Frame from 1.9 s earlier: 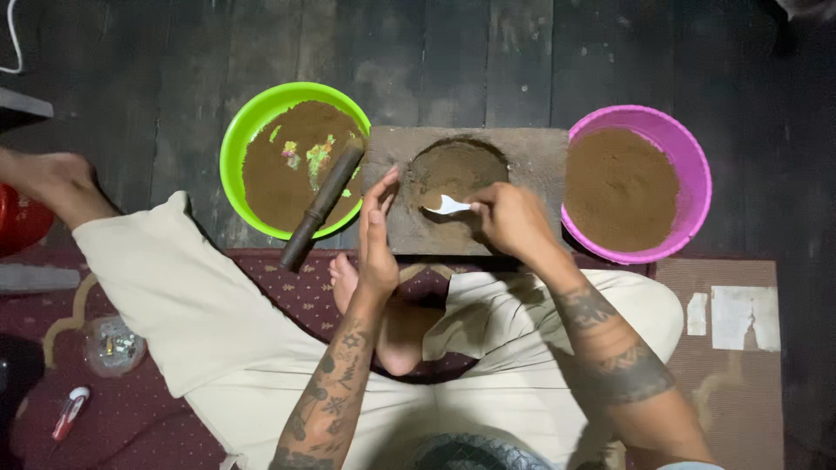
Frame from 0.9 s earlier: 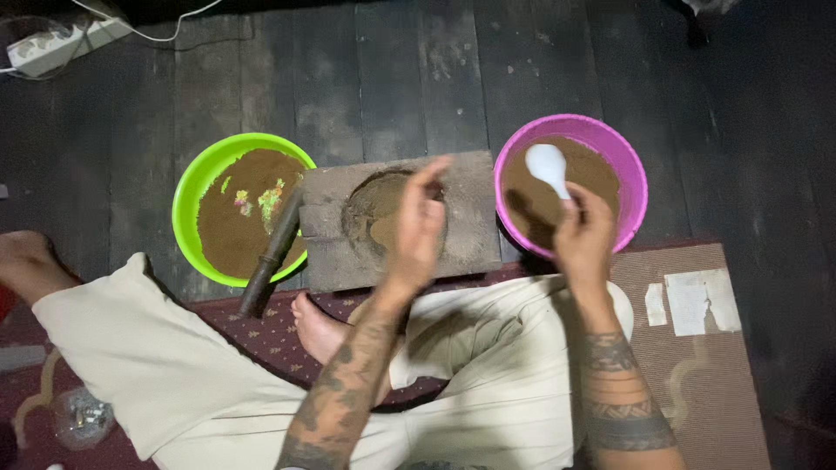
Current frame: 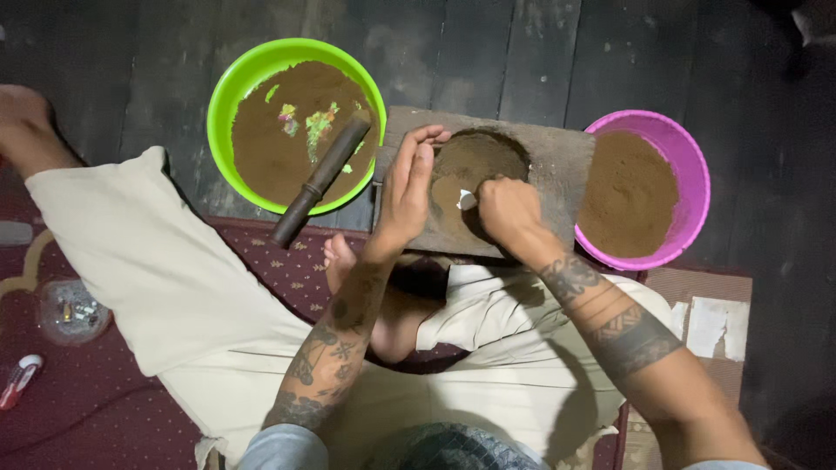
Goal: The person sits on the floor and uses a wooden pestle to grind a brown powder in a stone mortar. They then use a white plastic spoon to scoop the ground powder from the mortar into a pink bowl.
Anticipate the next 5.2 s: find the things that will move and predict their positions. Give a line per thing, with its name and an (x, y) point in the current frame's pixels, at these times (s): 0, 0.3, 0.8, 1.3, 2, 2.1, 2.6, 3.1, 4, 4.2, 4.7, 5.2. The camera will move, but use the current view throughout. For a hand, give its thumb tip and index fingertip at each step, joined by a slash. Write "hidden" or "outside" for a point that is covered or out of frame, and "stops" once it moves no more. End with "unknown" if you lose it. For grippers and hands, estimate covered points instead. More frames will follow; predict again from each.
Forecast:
white plastic spoon: (468, 200) (460, 195) (472, 186) (650, 196) (608, 209) (610, 209) (649, 203) (543, 177) (454, 171) (450, 167) (460, 182) (456, 202)
left hand: (424, 149)/(440, 130) (422, 147)/(443, 130) (426, 152)/(444, 140) (657, 152)/(661, 131) (652, 164)/(657, 152) (648, 176)/(661, 157) (460, 139)/(475, 123) (418, 149)/(441, 139) stops
right hand: (490, 198)/(495, 206) (492, 197)/(493, 202) (498, 193)/(489, 187) (659, 223)/(661, 208) (619, 226)/(614, 213) (617, 226)/(613, 216) (650, 220)/(653, 211) (558, 205)/(554, 190) (475, 164)/(482, 173) (480, 156)/(487, 165) (483, 175)/(487, 184) (478, 193)/(484, 202)

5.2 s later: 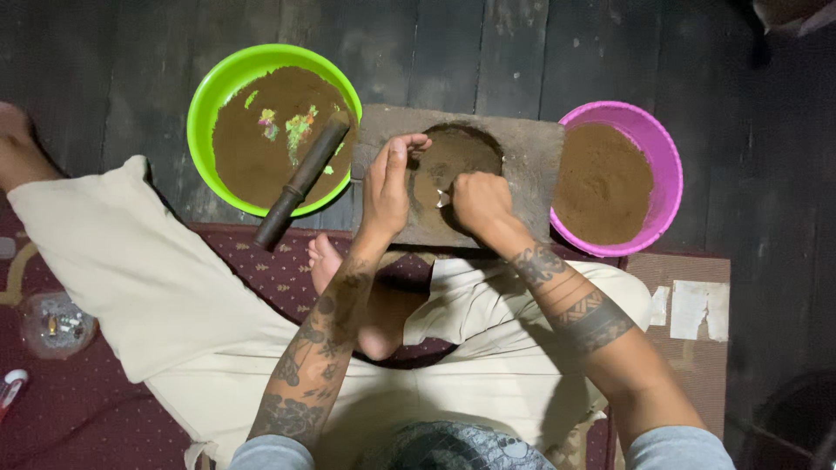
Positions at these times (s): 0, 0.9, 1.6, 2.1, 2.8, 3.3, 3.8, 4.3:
white plastic spoon: (443, 198) (551, 177) (609, 197) (476, 172) hidden hidden (427, 193) (429, 198)
left hand: (395, 144)/(425, 140) (524, 152)/(537, 126) (614, 177)/(616, 147) (374, 142)/(386, 121) (375, 147)/(391, 133) (383, 157)/(393, 151) (390, 155)/(400, 148) (384, 151)/(398, 145)
right hand: (463, 189)/(470, 198) (568, 193)/(559, 184) (613, 213)/(616, 204) (497, 191)/(486, 176) (457, 171)/(469, 172) (433, 170)/(427, 175) (441, 191)/(448, 199) (450, 199)/(453, 207)

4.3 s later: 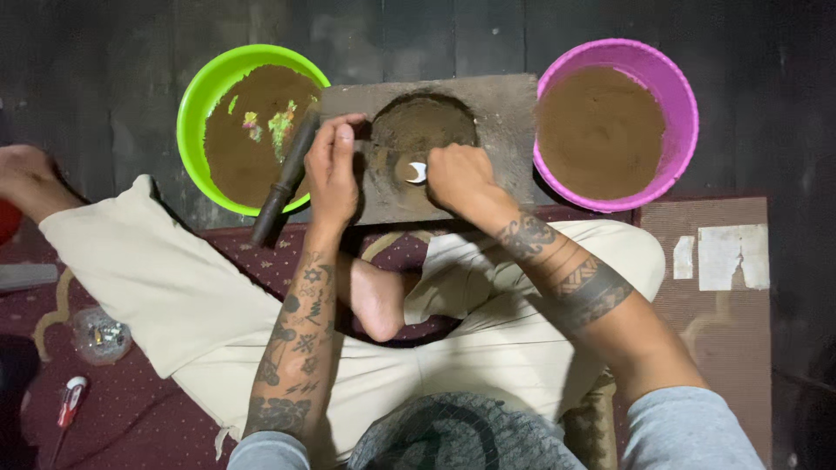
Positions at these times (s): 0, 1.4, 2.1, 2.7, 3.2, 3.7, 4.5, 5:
white plastic spoon: (419, 172) (621, 132) (421, 135) (418, 157) (429, 161) (424, 162) (424, 175) (414, 167)
left hand: (343, 129)/(362, 120) (474, 126)/(485, 90) (343, 122)/(363, 96) (347, 128)/(369, 103) (347, 126)/(370, 104) (344, 126)/(369, 105) (345, 125)/(376, 107) (347, 125)/(378, 111)
right hand: (440, 170)/(446, 178) (633, 157)/(630, 144) (446, 135)/(448, 140) (434, 135)/(445, 139) (448, 141)/(459, 147) (451, 149)/(458, 159) (439, 169)/(452, 171) (435, 169)/(443, 177)

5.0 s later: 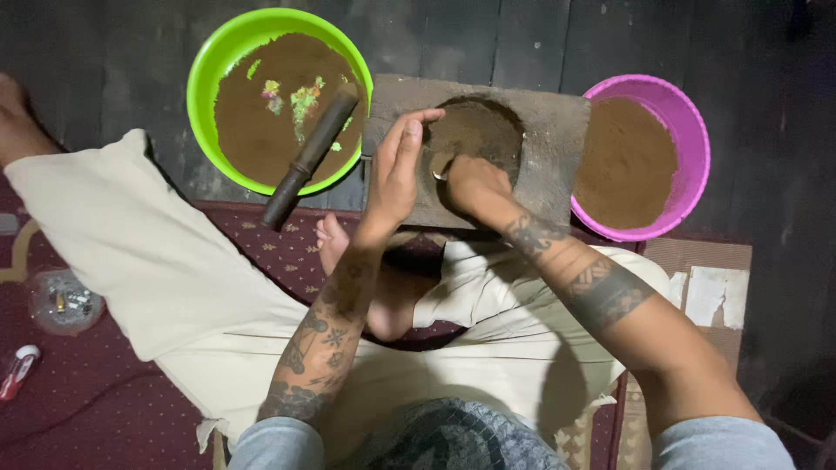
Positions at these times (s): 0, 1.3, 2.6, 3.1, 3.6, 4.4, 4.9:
white plastic spoon: (440, 171) (648, 170) (440, 155) (449, 149) (547, 145) (623, 192) (507, 196)
dark wooden pestle: (311, 155) (311, 155) (319, 149) (320, 121) (380, 161) (531, 166) (535, 161)
left hand: (412, 124)/(440, 114) (615, 217)/(617, 176) (303, 210)/(287, 197) (292, 96)/(299, 119) (344, 165)/(386, 167) (603, 218)/(612, 141) (322, 150)/(323, 127)
right hand: (463, 177)/(466, 185) (652, 204)/(658, 182) (457, 174)/(452, 165) (464, 167)/(461, 158) (539, 176)/(539, 165) (609, 218)/(605, 211) (489, 225)/(492, 216)

